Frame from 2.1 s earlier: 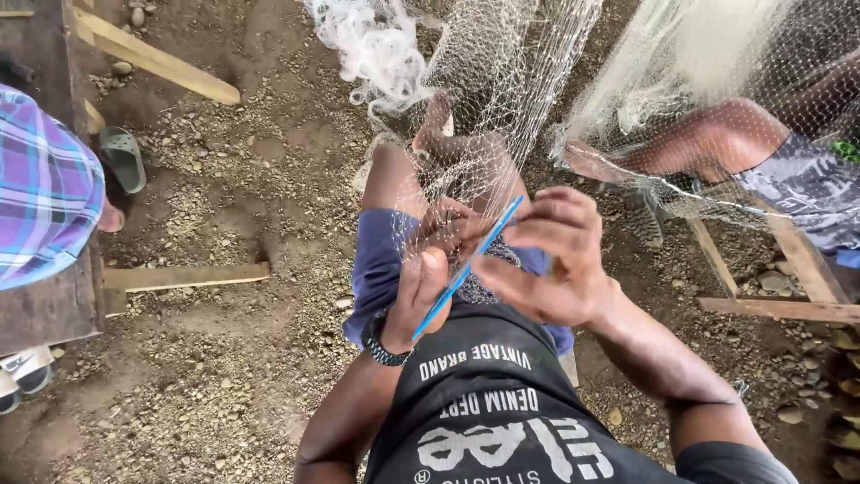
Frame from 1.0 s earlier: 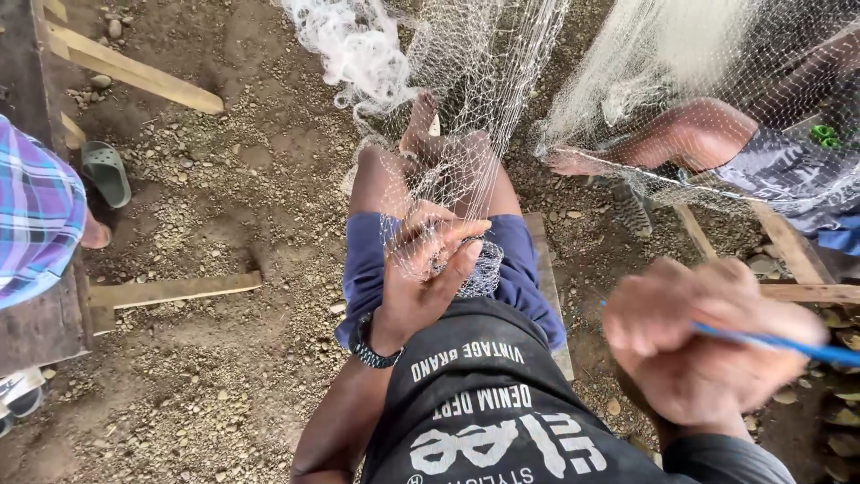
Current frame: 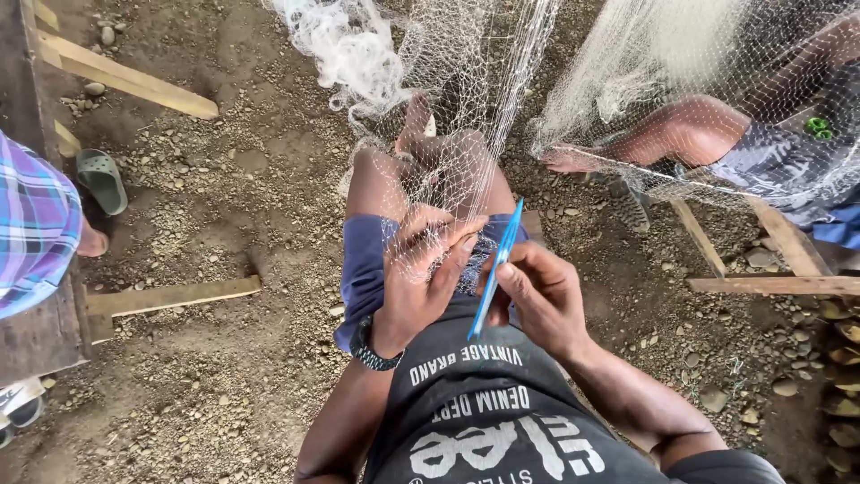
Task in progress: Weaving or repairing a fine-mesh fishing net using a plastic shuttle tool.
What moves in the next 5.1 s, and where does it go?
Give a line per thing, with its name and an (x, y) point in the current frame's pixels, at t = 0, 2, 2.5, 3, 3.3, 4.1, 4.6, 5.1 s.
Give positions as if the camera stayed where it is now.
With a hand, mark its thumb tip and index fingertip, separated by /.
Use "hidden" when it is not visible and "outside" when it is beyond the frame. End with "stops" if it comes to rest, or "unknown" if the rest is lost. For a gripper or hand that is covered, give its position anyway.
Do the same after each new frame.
blue plastic netting shuttle: (496, 270) hidden (782, 94) (716, 280) (780, 261) (481, 214) (508, 219) (502, 160)
fine-mesh white fishing net: (457, 134) (459, 139) (452, 142) (425, 134) (396, 129) (409, 107) (435, 108) (425, 118)
left hand: (473, 241)/(479, 222) (466, 261)/(478, 240) (464, 259)/(470, 241) (438, 242)/(438, 231) (403, 215)/(412, 198) (387, 198)/(397, 164) (412, 210)/(430, 200) (412, 226)/(434, 211)

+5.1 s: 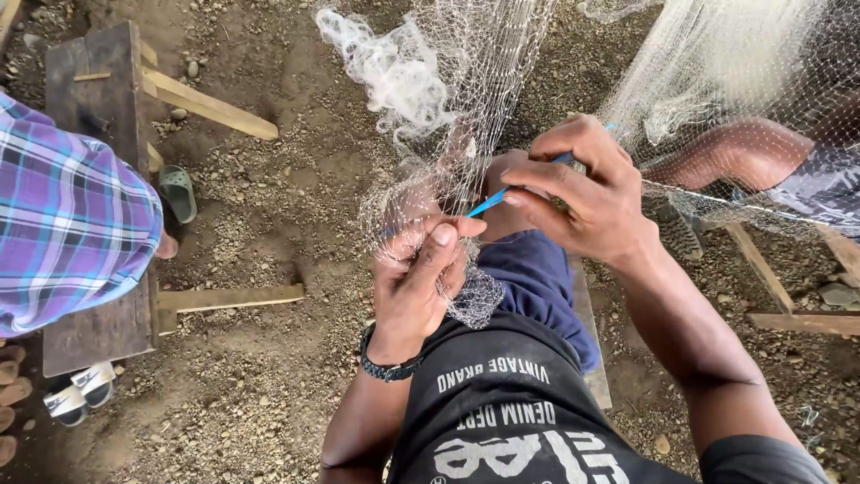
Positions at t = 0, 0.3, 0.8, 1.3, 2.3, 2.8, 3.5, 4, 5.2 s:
blue plastic netting shuttle: (535, 173) (535, 176) (523, 195) (541, 293) (550, 266) (475, 288) (495, 232) (512, 222) (583, 308)
left hand: (447, 233)/(469, 219) (447, 231)/(475, 221) (461, 240)/(487, 232) (468, 234)/(483, 226) (459, 222)/(479, 212) (463, 223)/(484, 213) (454, 216)/(480, 210) (483, 232)/(489, 209) (471, 255)/(455, 223)
right hand: (512, 186)/(502, 175) (516, 191)/(508, 185) (515, 212)/(507, 192) (543, 324)/(564, 284) (528, 272)/(526, 258) (498, 285)/(476, 271) (507, 234)/(490, 227) (514, 225)/(503, 205) (557, 310)/(536, 272)

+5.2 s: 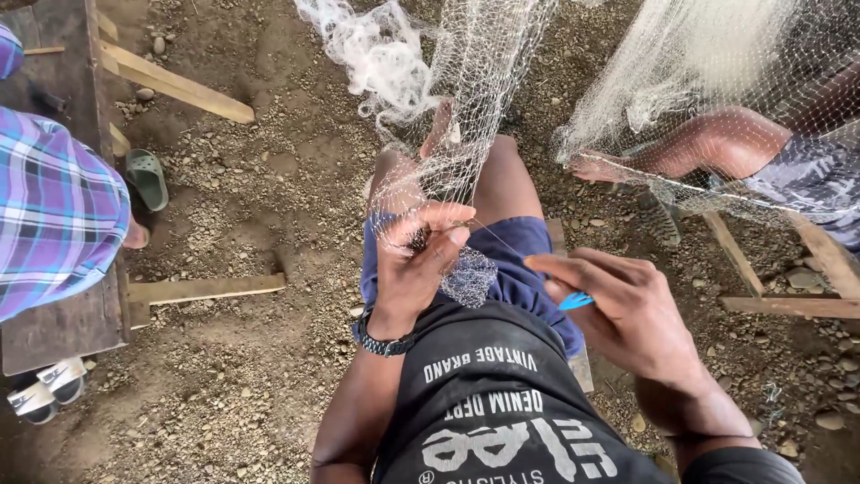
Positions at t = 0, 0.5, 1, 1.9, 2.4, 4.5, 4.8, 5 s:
blue plastic netting shuttle: (578, 300) (744, 278) (564, 245) (470, 214) (462, 210) (705, 344) (656, 288) (709, 273)
fine-mesh white fishing net: (461, 132) (442, 127) (439, 121) (436, 125) (434, 125) (452, 129) (474, 126) (456, 116)
left hand: (462, 245)/(445, 213) (449, 216)/(443, 220) (464, 238)/(429, 207) (410, 224)/(428, 213) (407, 223)/(424, 206) (424, 238)/(452, 238) (418, 252)/(468, 233) (442, 235)/(441, 220)
right hand: (551, 302)/(530, 263) (836, 348)/(817, 300) (582, 266)/(561, 235) (494, 215)/(480, 205) (486, 207)/(470, 198) (834, 420)/(806, 426) (810, 380)/(809, 375) outside/(815, 367)

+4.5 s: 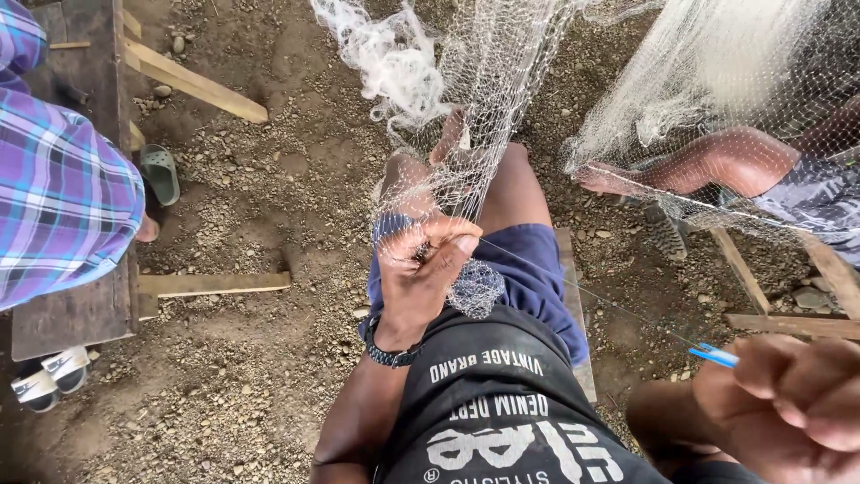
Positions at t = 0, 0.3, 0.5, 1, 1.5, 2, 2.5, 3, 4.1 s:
blue plastic netting shuttle: (719, 356) (671, 298) (727, 284) (708, 201) (475, 163) (543, 248) (775, 366) (481, 333) (497, 265)
fine-mesh white fishing net: (470, 134) (495, 132) (479, 121) (435, 113) (450, 114) (480, 111) (471, 118) (505, 117) (495, 115)
left hand: (437, 241)/(466, 242) (434, 253)/(484, 236) (460, 237)/(459, 222) (405, 197)/(417, 175) (418, 207)/(436, 208) (443, 227)/(451, 212) (477, 238)/(468, 214) (476, 272)/(481, 223) (460, 215)/(483, 215)
right hand: (852, 436)/(822, 443) (828, 395)/(827, 390) outside/(835, 381) (702, 211)/(668, 181) (483, 161)/(488, 151) (573, 244)/(564, 234) (752, 382)/(750, 366) (487, 328)/(463, 332) (504, 250)/(493, 245)

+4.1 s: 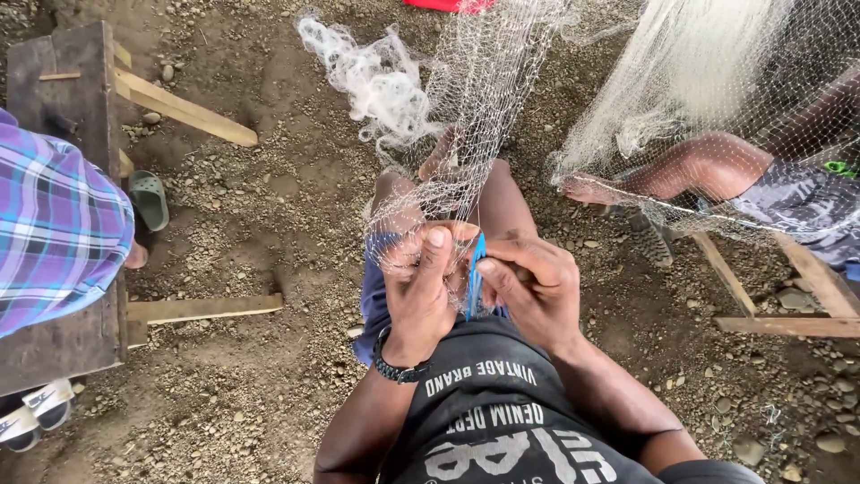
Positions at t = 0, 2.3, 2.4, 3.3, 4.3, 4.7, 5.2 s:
blue plastic netting shuttle: (476, 276) (668, 341) (647, 266) (557, 293) (447, 205) (456, 213) (454, 211)
fine-mesh white fishing net: (468, 134) (463, 134) (441, 136) (417, 128) (431, 129) (438, 131) (431, 132)
left hand: (439, 229)/(461, 229) (458, 251)/(464, 244) (449, 247)/(440, 220) (415, 230)/(406, 219) (406, 212)/(432, 220) (417, 217)/(438, 220) (435, 223)/(432, 208)
right hand: (482, 261)/(472, 256) (589, 326)/(571, 303) (582, 272)/(565, 258) (555, 317)/(486, 287) (456, 208)/(443, 201) (453, 214)/(452, 208) (467, 215)/(470, 183)

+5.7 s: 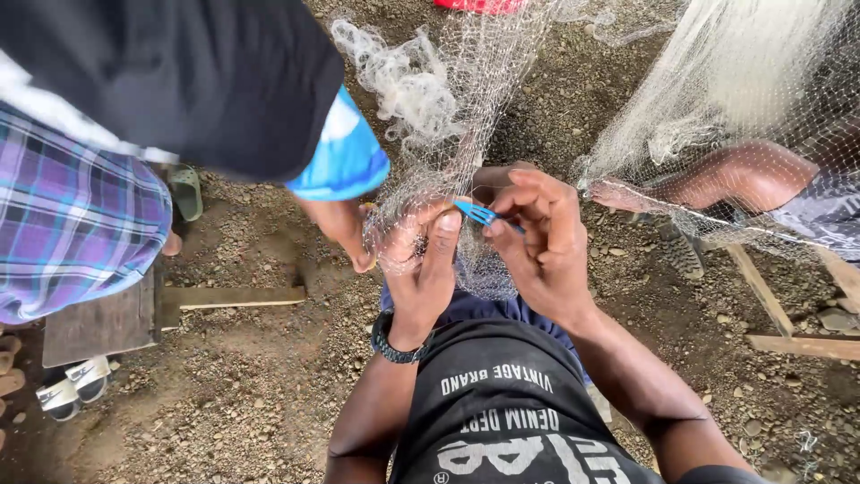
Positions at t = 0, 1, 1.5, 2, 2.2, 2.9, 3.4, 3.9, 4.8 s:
blue plastic netting shuttle: (484, 215) (483, 217) (481, 217) (476, 208) (470, 203) (539, 267) (551, 206) (563, 271) (629, 376)
fine-mesh white fishing net: (460, 134) (458, 131) (459, 131) (464, 133) (468, 130) (467, 137) (465, 135) (464, 137) (492, 140)
left hand: (456, 220)/(459, 205) (454, 221)/(458, 205) (458, 216)/(458, 201) (467, 221)/(464, 208) (468, 223)/(456, 205) (470, 226)/(465, 203) (471, 234)/(462, 209) (469, 234)/(460, 209) (490, 253)/(485, 233)
right hand: (497, 221)/(516, 172) (499, 222)/(516, 175) (497, 223)/(513, 175) (499, 224)/(493, 166) (489, 216)/(458, 162) (579, 286)/(560, 268) (533, 228)/(531, 184) (537, 277)/(540, 264) (582, 339)/(560, 321)

